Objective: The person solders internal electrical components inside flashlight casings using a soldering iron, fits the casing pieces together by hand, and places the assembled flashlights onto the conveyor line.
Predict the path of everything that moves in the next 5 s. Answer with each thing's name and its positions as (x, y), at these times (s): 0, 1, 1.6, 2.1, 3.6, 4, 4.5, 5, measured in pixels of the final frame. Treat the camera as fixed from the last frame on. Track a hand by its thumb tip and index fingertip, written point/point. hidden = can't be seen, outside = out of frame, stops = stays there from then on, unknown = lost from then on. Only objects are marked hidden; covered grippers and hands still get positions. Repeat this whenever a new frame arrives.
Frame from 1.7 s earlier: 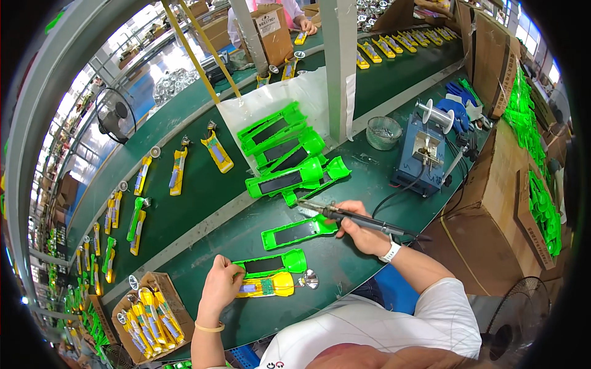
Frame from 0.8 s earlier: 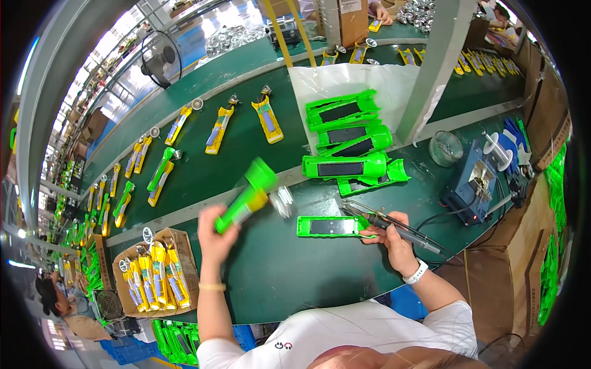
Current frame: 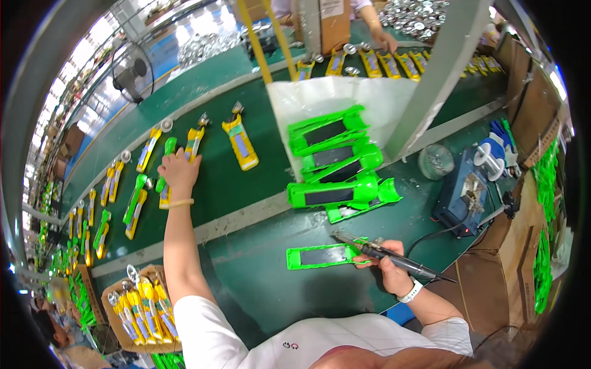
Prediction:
soldering iron: (388, 256) (398, 250) (376, 242) (398, 243) (385, 267) (374, 278) (372, 279) (375, 270)
green flashlight casing half: (166, 161) (171, 218) stops
yellow flashlight casing with electronics: (166, 191) (178, 242) stops
green flashlight casing half: (323, 256) (327, 251) (309, 260) (304, 256) stops
yellow flashlight casing with electronics: (193, 145) (236, 238) (311, 284) (308, 284) (295, 283) stops
left hand: (197, 159)/(181, 150) (233, 256)/(222, 242) (313, 299)/(307, 272) (279, 311)/(281, 295) (302, 290)/(303, 288) stops
right hand: (383, 262)/(379, 248) (380, 247)/(372, 236) (370, 242)/(363, 230) (400, 240)/(392, 232) (380, 265)/(385, 256) (355, 282)/(363, 273) (348, 285)/(357, 276) (359, 276)/(364, 266)

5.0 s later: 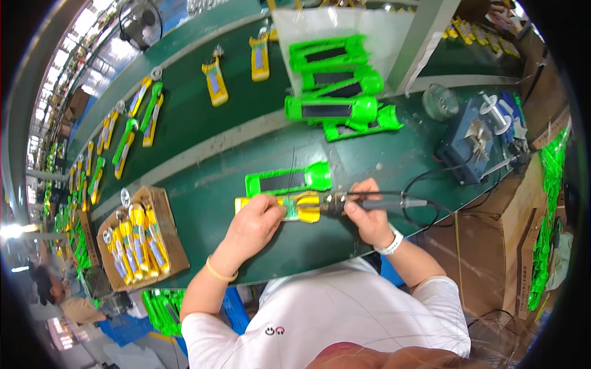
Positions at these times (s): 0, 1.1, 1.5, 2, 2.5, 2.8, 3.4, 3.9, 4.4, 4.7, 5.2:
soldering iron: (362, 203) (366, 208) (365, 208) (363, 212) (375, 201) (381, 196) (398, 189) (394, 182) stops
left hand: (279, 219)/(281, 214) (270, 227)/(273, 221) (275, 227)/(287, 216) (276, 227)/(287, 216) (277, 225)/(289, 214) (293, 200)/(284, 185) (298, 202)/(295, 201) outside (387, 362)/(425, 349) outside (338, 337)/(370, 335)
right hand: (344, 206)/(351, 197) (350, 207)/(357, 196) (351, 209)/(361, 202) (344, 214)/(355, 207) (370, 197)/(376, 191) (376, 194)/(380, 189) (396, 183)/(395, 180) (392, 175)/(392, 174) (394, 174)/(393, 173) (398, 174)/(396, 174) (394, 177)/(393, 176)

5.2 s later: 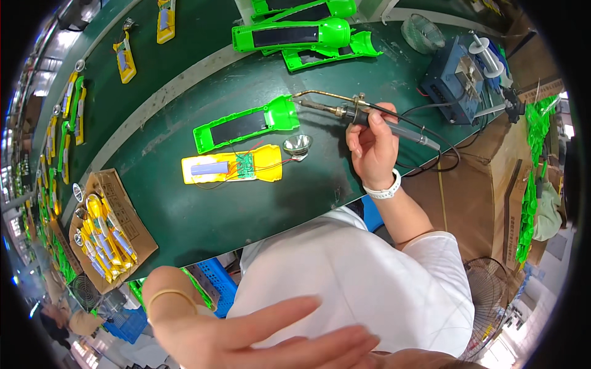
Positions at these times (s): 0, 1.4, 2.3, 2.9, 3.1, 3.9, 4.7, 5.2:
soldering iron: (371, 120) (350, 139) (333, 120) (329, 118) (336, 121) (285, 141) (289, 143) (322, 133)
green flashlight casing half: (245, 125) (240, 144) (243, 142) (249, 144) (244, 142) (229, 140) (228, 142) (238, 144)
left hand: (333, 350)/(375, 347) (246, 158)/(250, 150) (245, 158)/(246, 156) (229, 156)/(226, 139) (207, 155)/(205, 144) (201, 153)/(203, 146) (204, 151)/(206, 145) (203, 147)/(206, 144)
right hand: (376, 114)/(373, 112) (330, 141)/(342, 130) (313, 117)/(319, 105) (310, 118)/(317, 107) (318, 118)/(328, 109) (261, 149)/(274, 134) (267, 149)/(281, 137) (303, 126)/(315, 116)

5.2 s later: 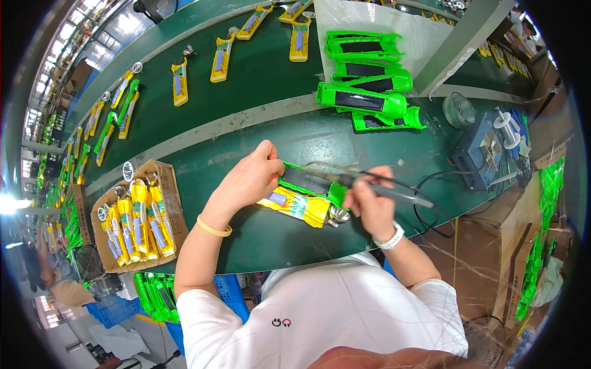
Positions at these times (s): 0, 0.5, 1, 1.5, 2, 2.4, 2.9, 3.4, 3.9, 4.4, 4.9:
soldering iron: (374, 188) (432, 111) (419, 165) (394, 161) (386, 161) (392, 159) (417, 166) (404, 185) (389, 205) (382, 206) (390, 205)
green flashlight casing half: (307, 183) (319, 186) (314, 189) (299, 177) (253, 54) stops
yellow flashlight casing with electronics: (292, 204) (292, 204) (292, 204) (284, 191) (253, 76) stops
yellow flashlight casing with electronics: (221, 59) (221, 59) (221, 59) (221, 59) (216, 52) (220, 67) (319, 197) (310, 195) (304, 192) stops
green flashlight casing half: hidden hidden (331, 133) (332, 133) (336, 133) (336, 138) (313, 165) stops
left hand: (274, 178)/(277, 176) (270, 179)/(274, 176) (286, 166)/(287, 159) (263, 191)/(253, 169) (222, 57)/(200, 56) (220, 101)/(205, 87) (270, 201)/(268, 166) (281, 205)/(287, 181) (303, 203)/(303, 199) stops
right hand: (362, 180)/(371, 174) (427, 101)/(426, 97) (426, 163)/(422, 151) (390, 156)/(384, 144) (385, 166)/(376, 154) (387, 159)/(378, 149) (419, 160)/(409, 153) (405, 179)/(404, 174) (373, 201)/(383, 196) (359, 205)/(371, 199) (378, 202)/(386, 193)

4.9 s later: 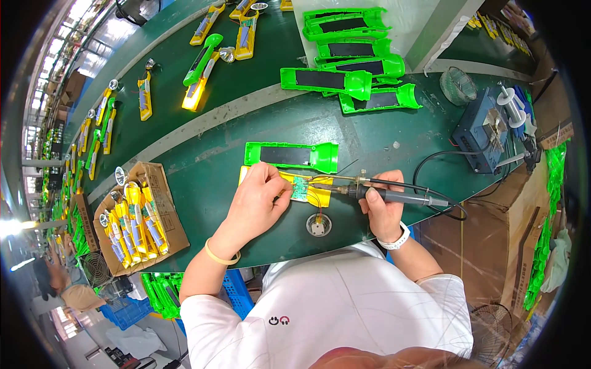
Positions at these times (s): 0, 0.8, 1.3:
left hand: (290, 194)/(286, 189) (274, 202)/(281, 195) (256, 215)/(265, 205)

